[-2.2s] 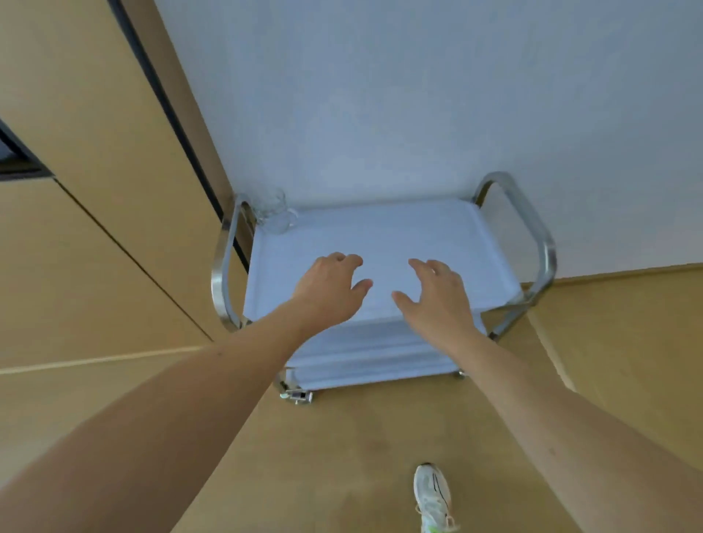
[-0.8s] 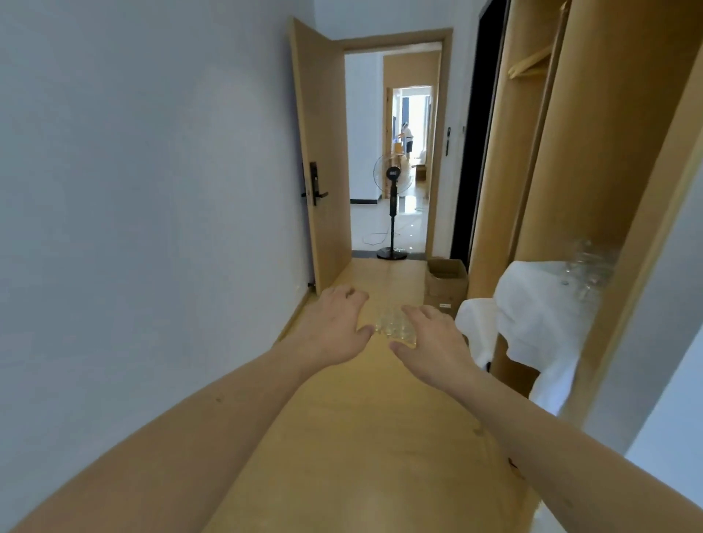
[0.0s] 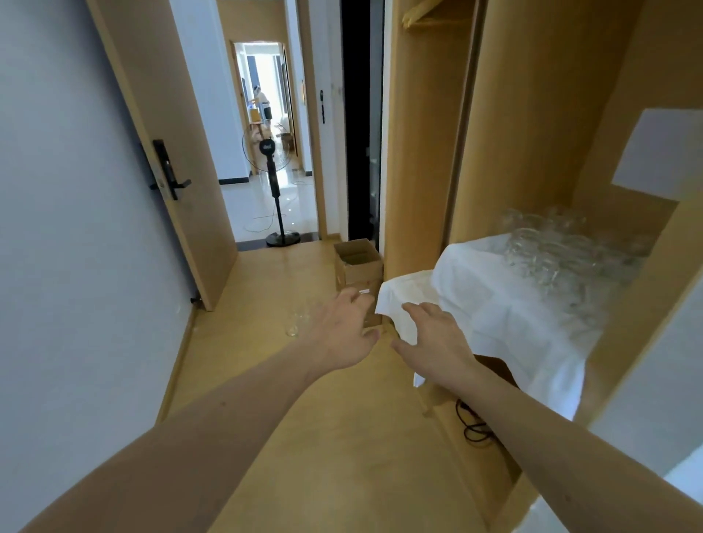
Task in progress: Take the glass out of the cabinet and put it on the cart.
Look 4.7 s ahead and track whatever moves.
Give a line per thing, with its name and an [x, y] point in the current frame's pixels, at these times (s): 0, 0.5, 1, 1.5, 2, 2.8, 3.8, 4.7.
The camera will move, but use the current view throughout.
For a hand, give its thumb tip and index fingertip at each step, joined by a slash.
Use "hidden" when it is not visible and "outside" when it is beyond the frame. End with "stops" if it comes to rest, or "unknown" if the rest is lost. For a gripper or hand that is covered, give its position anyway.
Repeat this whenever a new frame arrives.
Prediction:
dimpled glass mug with handle: hidden hidden hidden hidden outside outside outside [635, 192]
left hand: [379, 329]/[370, 299] [429, 245]/[423, 226] [454, 225]/[456, 210] [464, 208]/[475, 196] [506, 210]/[519, 197] [621, 218]/[637, 205] [611, 201]/[620, 194] [550, 220]/[561, 215]
right hand: [392, 335]/[405, 301] [439, 252]/[453, 234] [464, 234]/[483, 221] [471, 223]/[496, 213] [519, 222]/[549, 214] [660, 229]/[702, 228] [667, 223]/[698, 222] [610, 176]/[622, 175]

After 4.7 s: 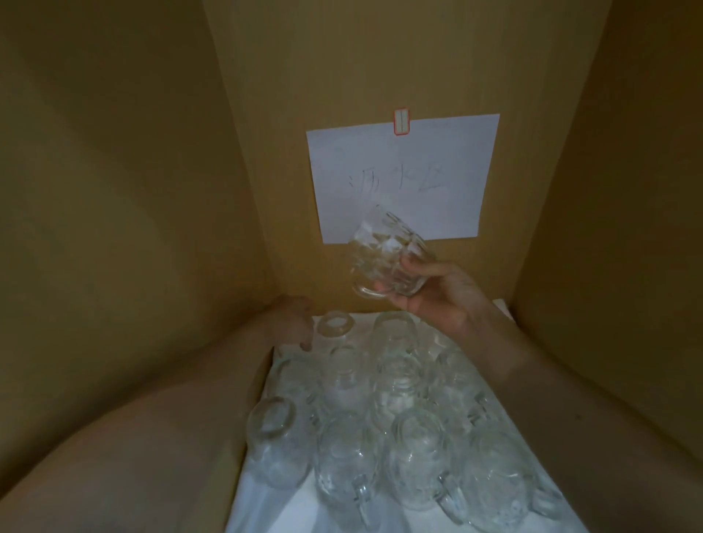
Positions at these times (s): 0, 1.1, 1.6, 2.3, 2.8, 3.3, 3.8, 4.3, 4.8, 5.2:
dimpled glass mug with handle: [388, 255] [444, 212] [521, 254] outside hidden hidden hidden hidden hidden hidden
tall smooth clear glass: hidden [329, 199] [345, 223] outside hidden hidden hidden hidden hidden hidden
left hand: [312, 350]/[307, 324] [353, 187]/[307, 201] [394, 262]/[349, 237] unknown
right hand: [396, 268]/[391, 251] [454, 228]/[451, 211] [568, 288]/[526, 265] unknown

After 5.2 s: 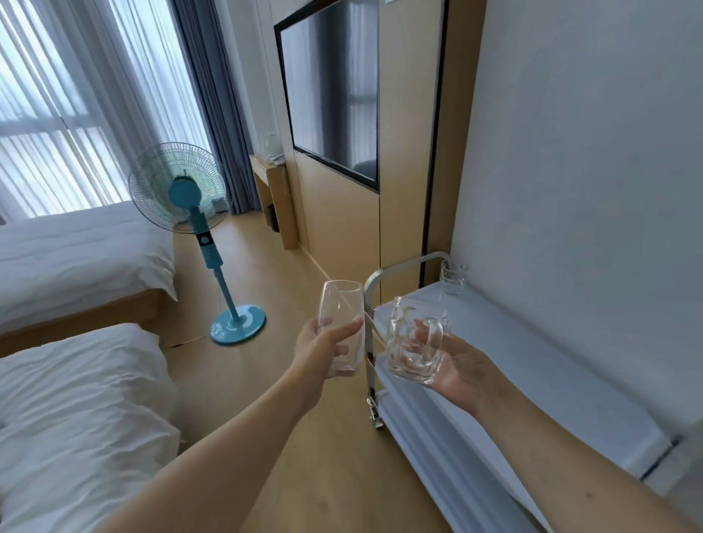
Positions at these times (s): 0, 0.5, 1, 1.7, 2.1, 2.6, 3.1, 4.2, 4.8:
dimpled glass mug with handle: [415, 340] [404, 294] [433, 288] [485, 295] [488, 298] [487, 294] [478, 293] stops
tall smooth clear glass: [342, 326] [350, 270] [387, 267] [428, 272] [436, 275] [437, 277] [434, 278] [436, 283] [404, 287]
left hand: [362, 321]/[337, 320] [363, 265]/[355, 271] [398, 259]/[388, 264] [443, 271]/[422, 269] [449, 280]/[430, 272] [449, 285]/[433, 272] [445, 288]/[431, 274] [443, 294]/[432, 278] [406, 299]/[403, 282]
right hand: [417, 339]/[408, 326] [392, 282]/[401, 279] [422, 278]/[429, 278] [473, 276]/[483, 290] [475, 285]/[493, 290] [472, 295]/[491, 285] [468, 301]/[485, 282] [485, 311]/[497, 299] [432, 326]/[456, 320]

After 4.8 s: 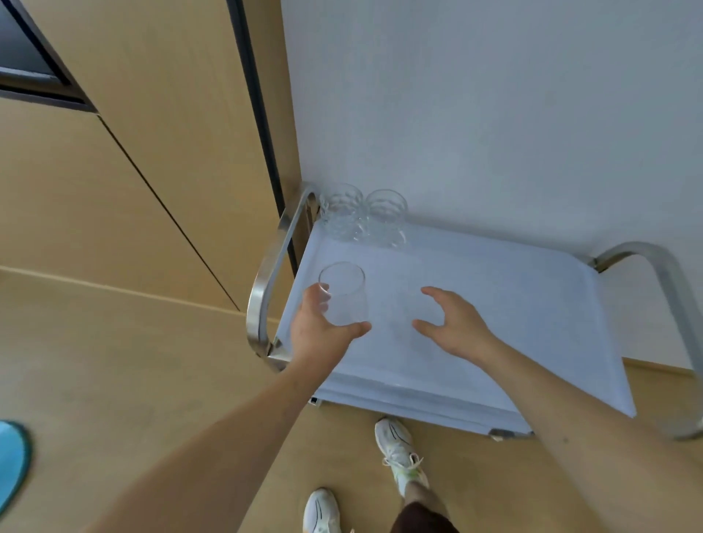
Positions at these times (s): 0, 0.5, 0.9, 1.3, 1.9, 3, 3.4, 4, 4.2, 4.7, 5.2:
tall smooth clear glass: [344, 299] [319, 386] [351, 436] [373, 412] [385, 376] [414, 336] [414, 311] [413, 287] [411, 285] [410, 291] hidden
left hand: [370, 320]/[331, 288] [348, 407]/[311, 373] [375, 455]/[343, 422] [389, 429]/[364, 400] [397, 386]/[374, 358] [391, 349]/[382, 325] [390, 353]/[384, 335] [390, 350]/[383, 335] [391, 350]/[384, 334] [391, 350]/[385, 334] [389, 365]/[382, 348]
right hand: [414, 323]/[424, 289] [383, 409]/[393, 373] [401, 449]/[410, 415] [401, 413]/[409, 387] [402, 377]/[413, 355] [400, 346]/[424, 324] [401, 317]/[422, 302] [399, 293]/[423, 278] [400, 292]/[422, 278] [402, 312]/[426, 294] [409, 384]/[421, 362]

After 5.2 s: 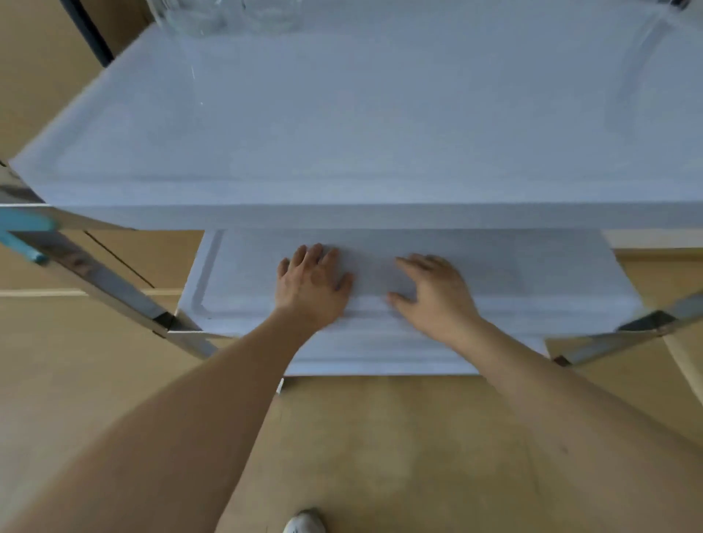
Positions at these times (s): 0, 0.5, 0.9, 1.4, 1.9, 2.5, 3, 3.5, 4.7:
left hand: [348, 275]/[334, 255] [497, 364]/[469, 251] unknown
right hand: [387, 296]/[400, 260] [593, 352]/[586, 256] unknown

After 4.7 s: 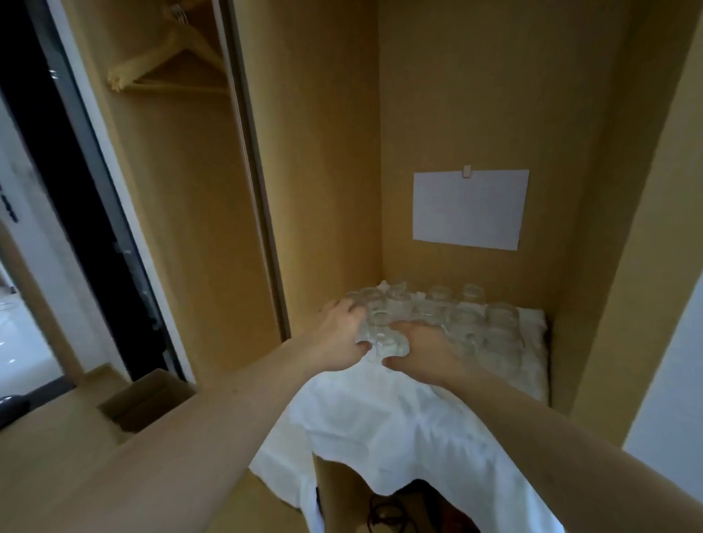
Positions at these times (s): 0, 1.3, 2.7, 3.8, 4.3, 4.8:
dimpled glass mug with handle: [439, 299] [439, 299] [439, 247] [435, 272] [488, 345] hidden
tall smooth clear glass: [399, 293] [399, 293] [391, 234] [357, 236] [410, 280] outside
left hand: [372, 341]/[368, 307] [397, 284]/[395, 273] [405, 233]/[388, 223] [363, 236]/[370, 245] [406, 293]/[430, 285] unknown
right hand: [381, 361]/[387, 331] [417, 286]/[430, 276] [433, 231]/[446, 234] [417, 258]/[423, 263] [436, 338]/[468, 313] unknown

